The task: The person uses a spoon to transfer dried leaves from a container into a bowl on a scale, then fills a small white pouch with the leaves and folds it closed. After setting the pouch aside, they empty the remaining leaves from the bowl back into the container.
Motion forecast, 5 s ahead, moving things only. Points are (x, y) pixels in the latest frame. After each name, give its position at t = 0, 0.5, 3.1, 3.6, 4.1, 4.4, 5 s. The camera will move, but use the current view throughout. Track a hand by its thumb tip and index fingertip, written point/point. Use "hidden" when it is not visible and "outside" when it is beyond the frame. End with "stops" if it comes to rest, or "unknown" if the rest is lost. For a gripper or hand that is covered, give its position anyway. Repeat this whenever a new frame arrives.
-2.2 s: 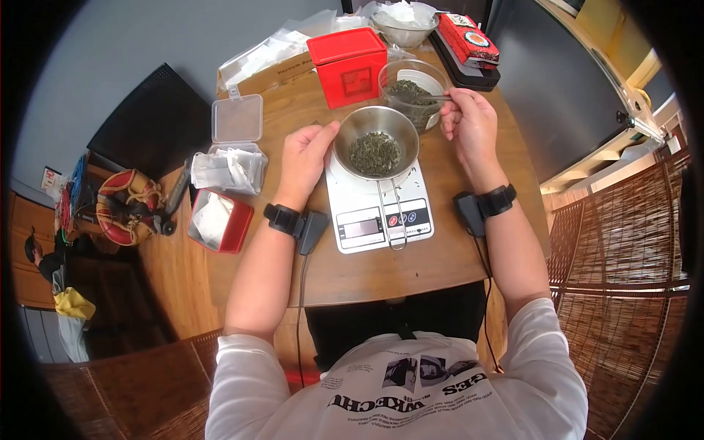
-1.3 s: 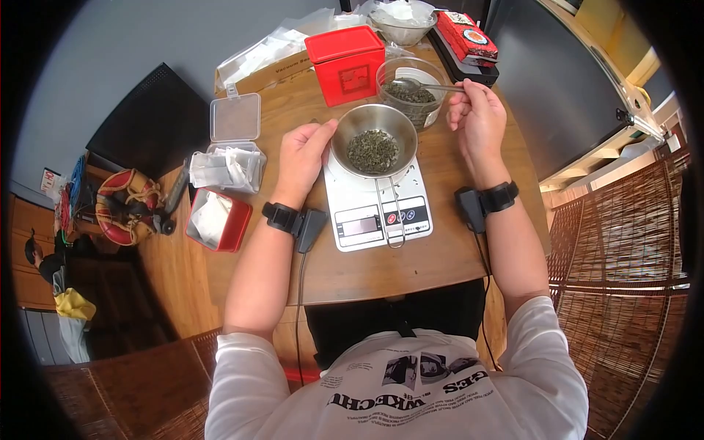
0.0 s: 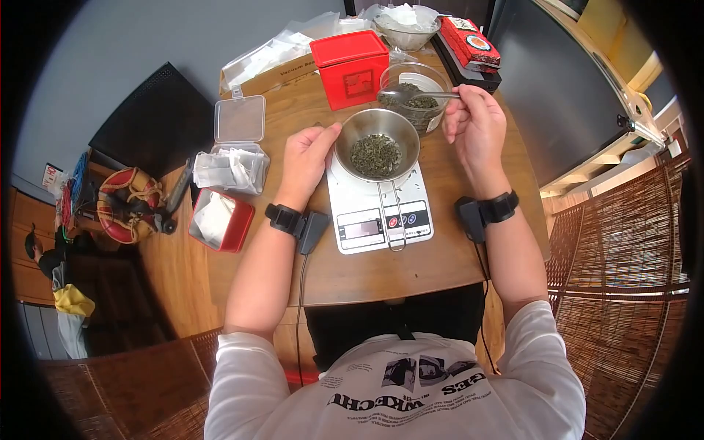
metal spoon: (427, 95) (422, 99) (417, 108) (415, 110) (411, 119) (416, 116) (437, 90)
right hand: (466, 88)/(457, 91) (461, 90)/(452, 92) (453, 95)/(445, 97) (449, 97)/(442, 99) (436, 104)/(431, 105) (445, 99)/(440, 101) (466, 89)/(460, 87)

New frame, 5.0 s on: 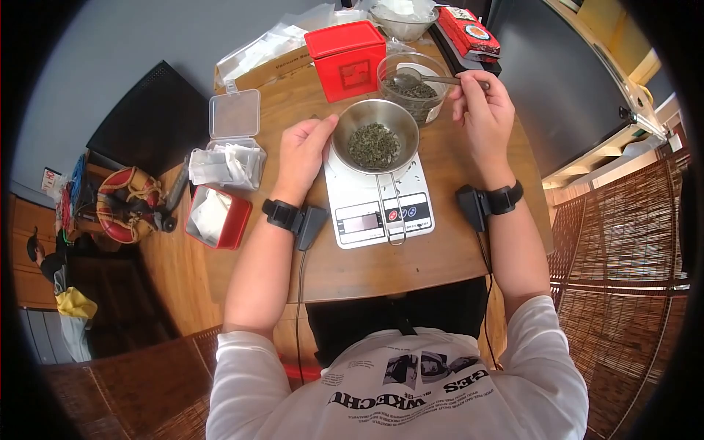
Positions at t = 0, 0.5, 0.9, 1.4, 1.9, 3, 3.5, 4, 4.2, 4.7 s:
right hand: (466, 78)/(460, 76) (449, 81)/(444, 85) (458, 80)/(453, 84) (479, 75)/(471, 77) (469, 73)/(462, 71) (477, 78)/(470, 82) (466, 80)/(459, 77) (451, 83)/(453, 78) (461, 81)/(464, 78) (485, 81)/(474, 79)

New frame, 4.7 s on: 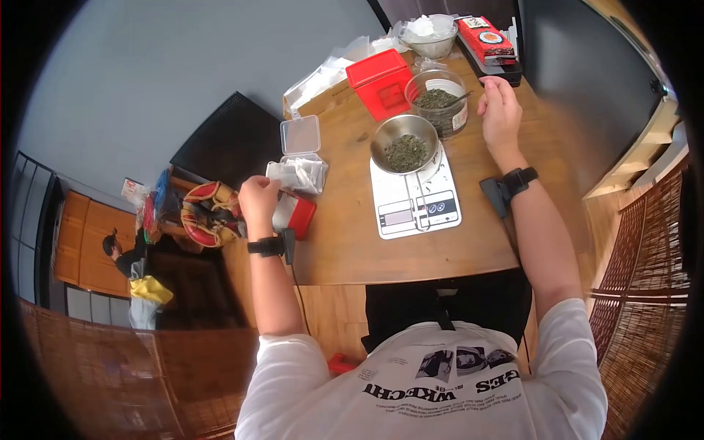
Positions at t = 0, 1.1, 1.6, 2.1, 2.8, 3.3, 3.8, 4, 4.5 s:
small white pouch: (282, 173) (478, 154) (490, 152) (491, 144) (495, 143) (495, 140) (459, 129) (373, 157) (268, 206)
left hand: (274, 181)/(269, 184) (391, 150)/(387, 128) (391, 151)/(398, 135) (383, 134)/(393, 126) (393, 142)/(393, 128) (399, 143)/(392, 131) (352, 139)/(358, 155) (310, 170)/(317, 174) (264, 209)/(266, 210)

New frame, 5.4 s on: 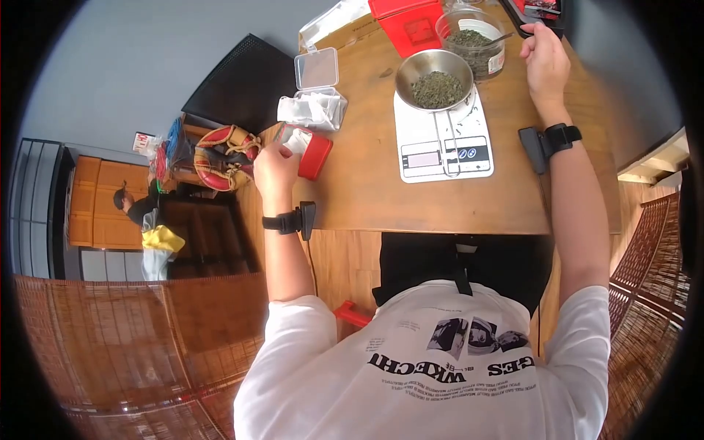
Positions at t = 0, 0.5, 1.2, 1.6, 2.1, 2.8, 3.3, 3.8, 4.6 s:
small white pouch: hidden (292, 107) (313, 99) (372, 130) (369, 135) (357, 131) (346, 120) (363, 103) (365, 103)
left hand: (292, 155)/(286, 156) (285, 116)/(277, 113) (298, 94)/(296, 91) (360, 128)/(353, 123) (359, 133)/(357, 129) (345, 110)/(350, 119) (338, 89)/(346, 88) (385, 101)/(389, 95) (389, 103)/(383, 97)

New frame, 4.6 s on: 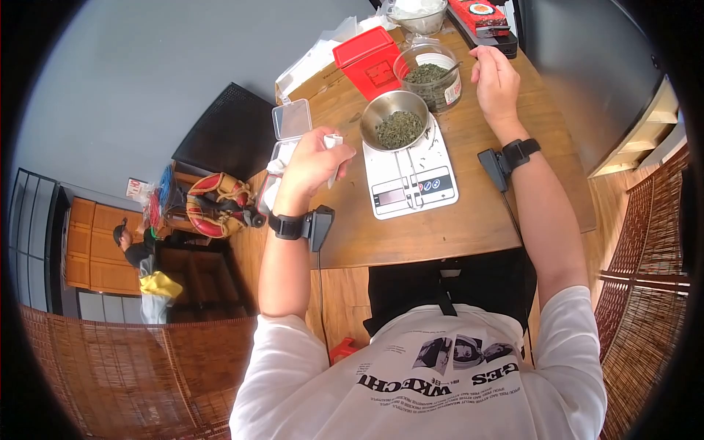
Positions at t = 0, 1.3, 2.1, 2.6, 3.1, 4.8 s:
small white pouch: (332, 152) (341, 153) (351, 141) (371, 128) (385, 121) (383, 124)
left hand: (353, 150)/(349, 144) (355, 161)/(349, 162) (361, 152)/(359, 152) (362, 137)/(358, 128) (364, 126)/(367, 116) (368, 110)/(374, 103)
right hand: (483, 50)/(470, 54) (465, 61)/(462, 63) (468, 57)/(463, 60) (474, 55)/(467, 58) (474, 53)/(467, 57) (479, 51)/(468, 56)

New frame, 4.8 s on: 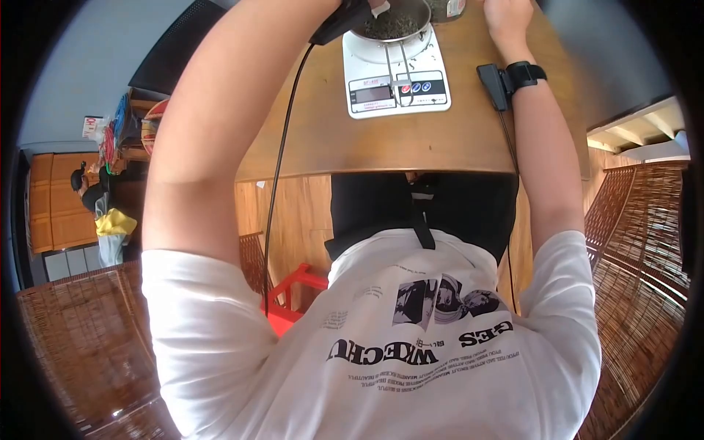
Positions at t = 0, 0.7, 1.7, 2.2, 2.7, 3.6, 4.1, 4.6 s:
small white pouch: (380, 8) outside (222, 80) (232, 81) (229, 89) stops
small white pouch: hidden hidden hidden hidden (250, 55) (279, 44) (314, 67) (316, 65)
left hand: outside (373, 6)/outside (219, 91)/(211, 82) (234, 101)/(232, 95) (242, 65)/(242, 57) (265, 41)/(262, 38) (302, 69)/(299, 62) (323, 61)/(303, 55)

